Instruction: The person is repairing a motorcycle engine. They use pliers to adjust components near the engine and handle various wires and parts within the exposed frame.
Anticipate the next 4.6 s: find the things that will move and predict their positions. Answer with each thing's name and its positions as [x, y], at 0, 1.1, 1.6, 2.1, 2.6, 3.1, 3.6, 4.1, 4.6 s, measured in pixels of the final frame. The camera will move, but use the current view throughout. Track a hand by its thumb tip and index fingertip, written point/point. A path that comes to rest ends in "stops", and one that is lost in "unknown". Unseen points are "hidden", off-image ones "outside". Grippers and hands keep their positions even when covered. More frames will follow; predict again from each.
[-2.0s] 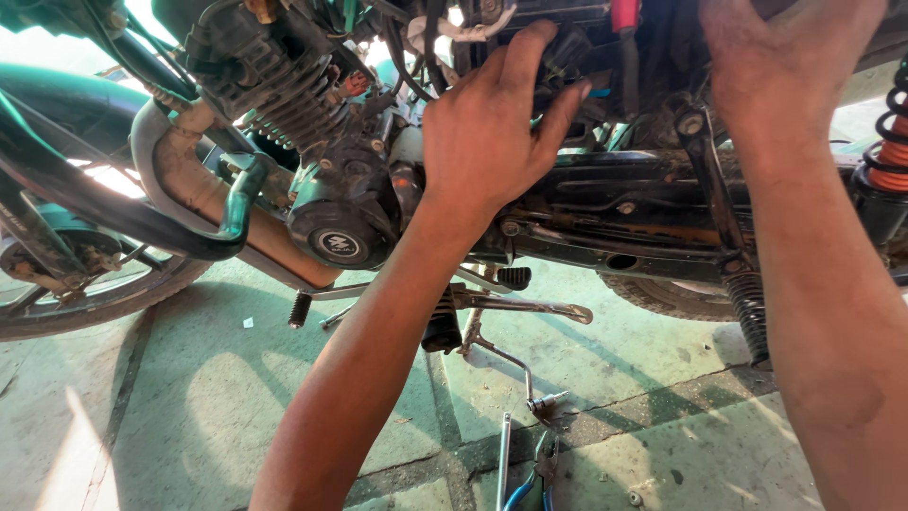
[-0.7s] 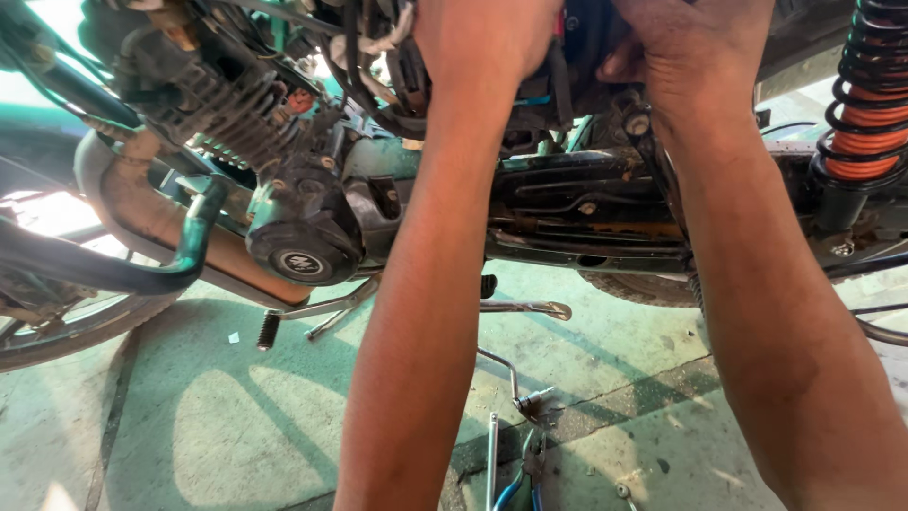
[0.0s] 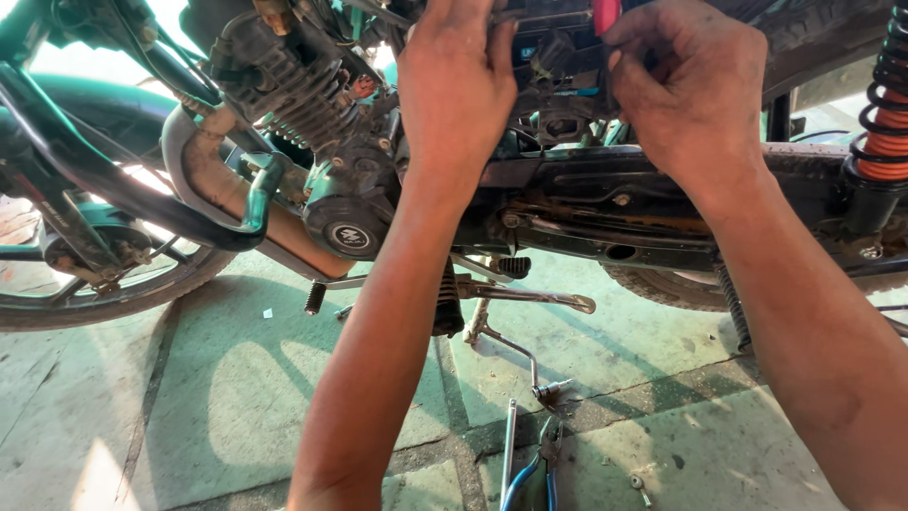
right hand: [617, 47]/[614, 33] [590, 250]/[581, 207] [591, 243]/[602, 213] [587, 236]/[606, 214] [587, 238]/[606, 218] [588, 244]/[606, 217] [579, 248]/[590, 215] [567, 243]/[565, 222] [534, 331]/[530, 323]

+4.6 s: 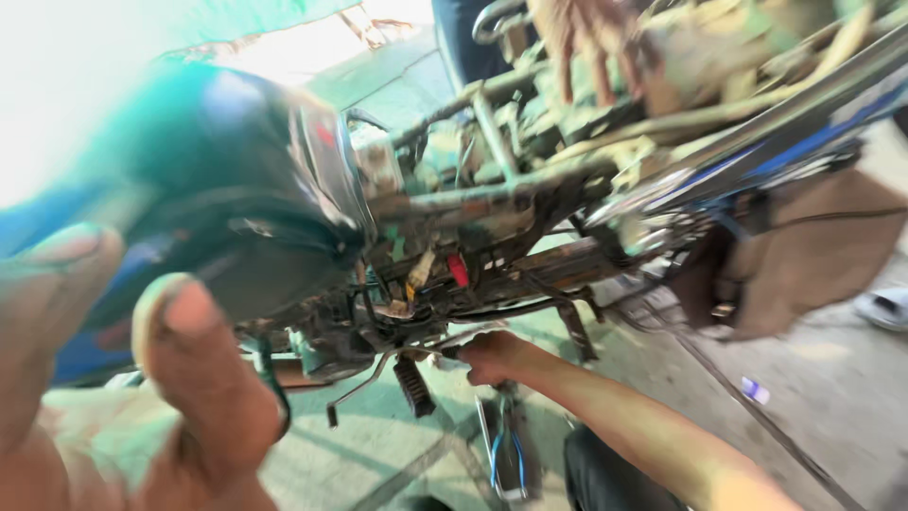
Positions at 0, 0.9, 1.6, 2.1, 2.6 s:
left hand: [203, 252]/[27, 218] [185, 339]/[150, 330] [123, 381]/[106, 370] [131, 363]/[114, 357] [252, 308]/[227, 296]
right hand: [476, 374]/[472, 363] [743, 284]/[724, 271] [653, 163]/[650, 167] [681, 182]/[695, 181] [644, 247]/[657, 227]

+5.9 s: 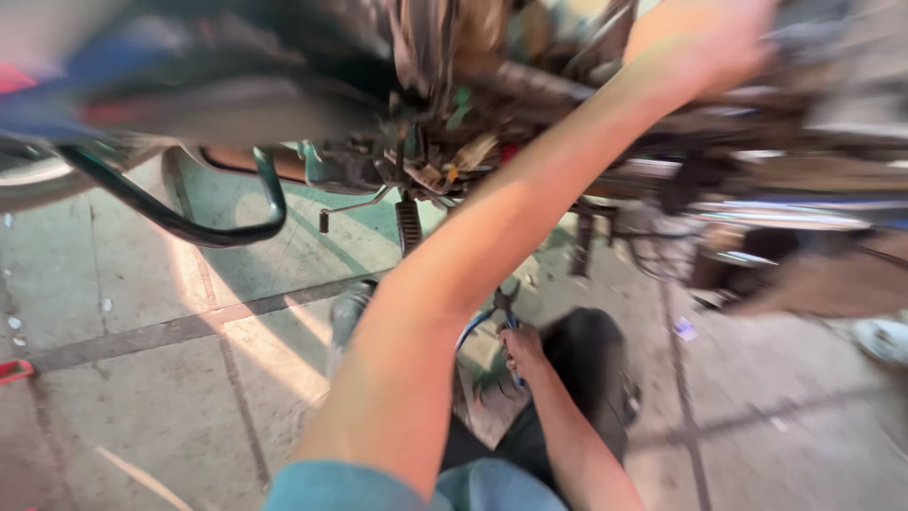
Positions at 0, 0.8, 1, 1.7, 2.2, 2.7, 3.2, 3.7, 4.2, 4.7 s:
blue-handled pliers: [499, 321] outside outside [881, 151] [896, 111] [881, 109] [868, 130] [825, 130] [813, 152] [831, 177]
left hand: [751, 28]/[749, 12] [667, 109]/[667, 94] [676, 111]/[667, 109] [685, 108]/[698, 97] [667, 117]/[674, 101] [666, 108]/[665, 112] [667, 103]/[660, 110] [663, 106]/[664, 98] [675, 102]/[671, 101] [664, 137]/[661, 78]
right hand: [491, 326]/[496, 325] [889, 488]/[837, 440] [893, 349]/[846, 309] [749, 266]/[748, 245] [758, 247]/[750, 223] [746, 234]/[738, 214] [741, 242]/[737, 222] [717, 211]/[680, 198] [726, 208]/[677, 212] [738, 239]/[706, 236]

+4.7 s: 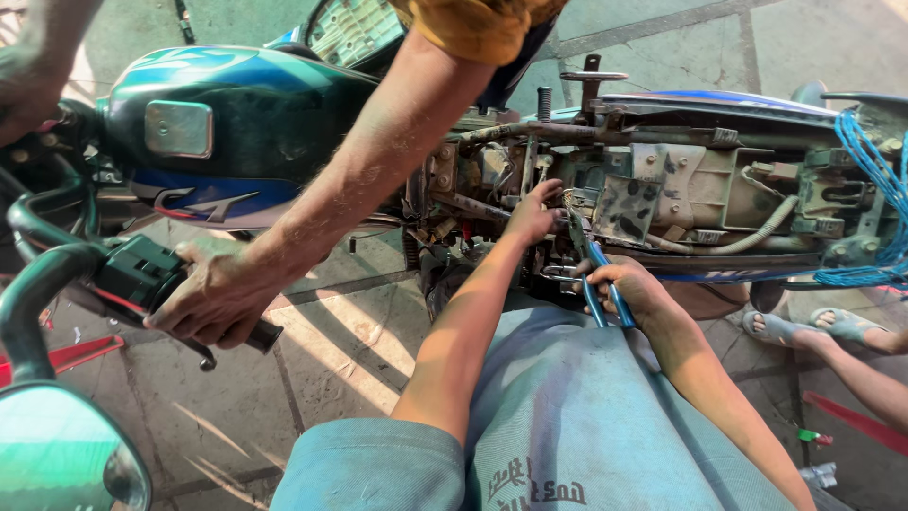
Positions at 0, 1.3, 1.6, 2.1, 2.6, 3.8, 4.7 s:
blue-handled pliers: [593, 263] [507, 291] [505, 295] [512, 287] stops
left hand: [562, 211]/[563, 174] [480, 272]/[452, 246] [421, 251]/[392, 250] [311, 283]/[269, 292] [288, 276]/[273, 263] [288, 267]/[281, 258] [286, 265]/[278, 256]
right hand: [593, 276]/[579, 273] [500, 308]/[495, 296] [501, 315]/[497, 305] [506, 308]/[504, 298] stops

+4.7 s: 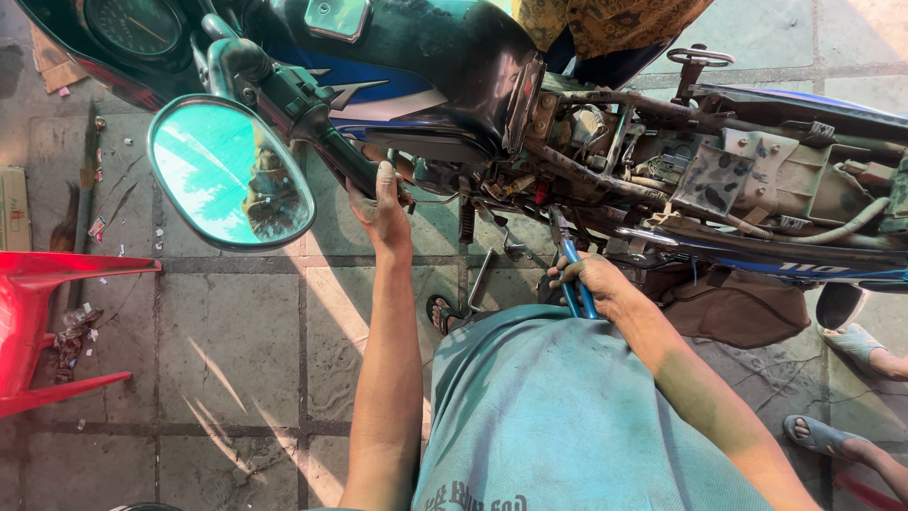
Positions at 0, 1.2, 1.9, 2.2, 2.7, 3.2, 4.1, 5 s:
blue-handled pliers: [570, 260] [511, 292] [511, 270] stops
left hand: [384, 164]/[375, 159] [371, 217]/[368, 205] [483, 121]/[479, 112] [502, 115]/[494, 101] [511, 107]/[503, 97] [512, 105]/[506, 89] stops
right hand: [562, 277]/[560, 267] [499, 279]/[501, 283] [478, 189]/[479, 177] [479, 172]/[484, 150] stops

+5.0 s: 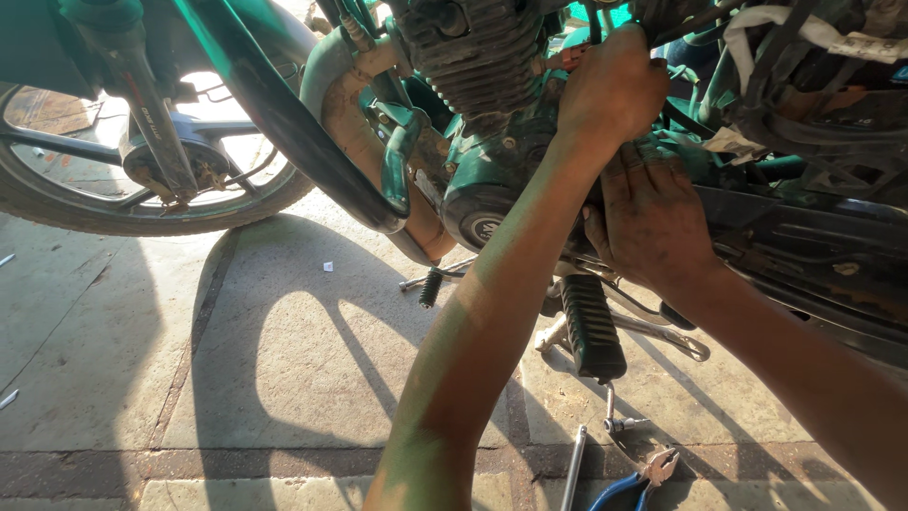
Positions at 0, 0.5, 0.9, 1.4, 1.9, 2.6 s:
left hand: [652, 64]/[633, 55] [657, 66]/[637, 53] [656, 66]/[639, 50] [655, 65]/[641, 51] [656, 60]/[636, 26] [669, 61]/[629, 64]

